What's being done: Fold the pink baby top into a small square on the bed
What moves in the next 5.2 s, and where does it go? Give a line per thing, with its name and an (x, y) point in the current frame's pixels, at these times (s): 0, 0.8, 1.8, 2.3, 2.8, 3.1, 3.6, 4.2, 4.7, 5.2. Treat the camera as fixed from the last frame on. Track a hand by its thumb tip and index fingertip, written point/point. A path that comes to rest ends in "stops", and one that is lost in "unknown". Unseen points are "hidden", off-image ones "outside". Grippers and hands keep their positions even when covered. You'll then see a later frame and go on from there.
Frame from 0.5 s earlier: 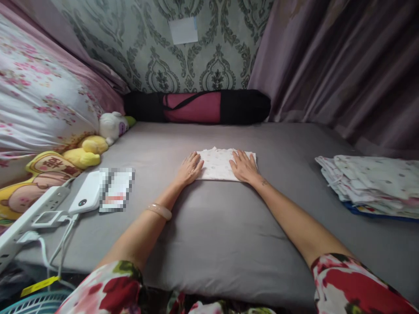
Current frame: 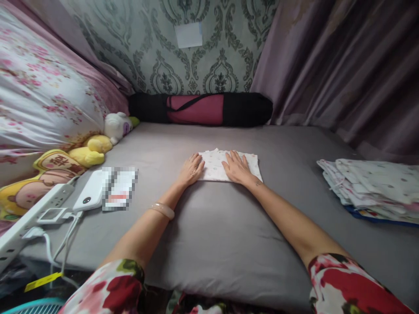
pale pink patterned baby top: (225, 166) (225, 166) (225, 166) (225, 166) (225, 166) (225, 166) (225, 166) (229, 167) (232, 166) (240, 141)
left hand: (203, 163)/(202, 157) (201, 162)/(202, 157) (192, 159)/(196, 154) (193, 157)/(196, 154) (193, 155)/(198, 155) (198, 159)/(201, 155) (204, 161)/(205, 156) (206, 156)/(207, 154) (209, 153)/(207, 151) (204, 132)/(205, 130)
right hand: (224, 162)/(227, 154) (215, 163)/(218, 155) (202, 162)/(205, 154) (200, 162)/(202, 154) (193, 165)/(195, 154) (211, 157)/(210, 152) (248, 157)/(245, 152) (250, 157)/(248, 150) (251, 156)/(250, 153) (264, 142)/(263, 137)

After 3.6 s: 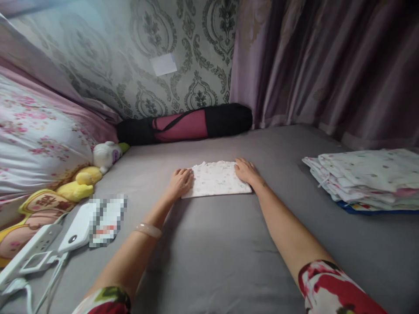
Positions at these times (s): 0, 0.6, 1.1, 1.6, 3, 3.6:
pale pink patterned baby top: (216, 179) (217, 179) (217, 177) (217, 154) (214, 183) (214, 183)
left hand: (192, 176)/(194, 171) (194, 171)/(195, 169) (194, 168)/(193, 166) (184, 149)/(186, 147) (208, 183)/(208, 176) (202, 182)/(203, 177)
right hand: (235, 165)/(233, 161) (237, 164)/(235, 158) (237, 164)/(236, 161) (242, 150)/(241, 145) (210, 181)/(211, 170) (211, 180)/(214, 169)

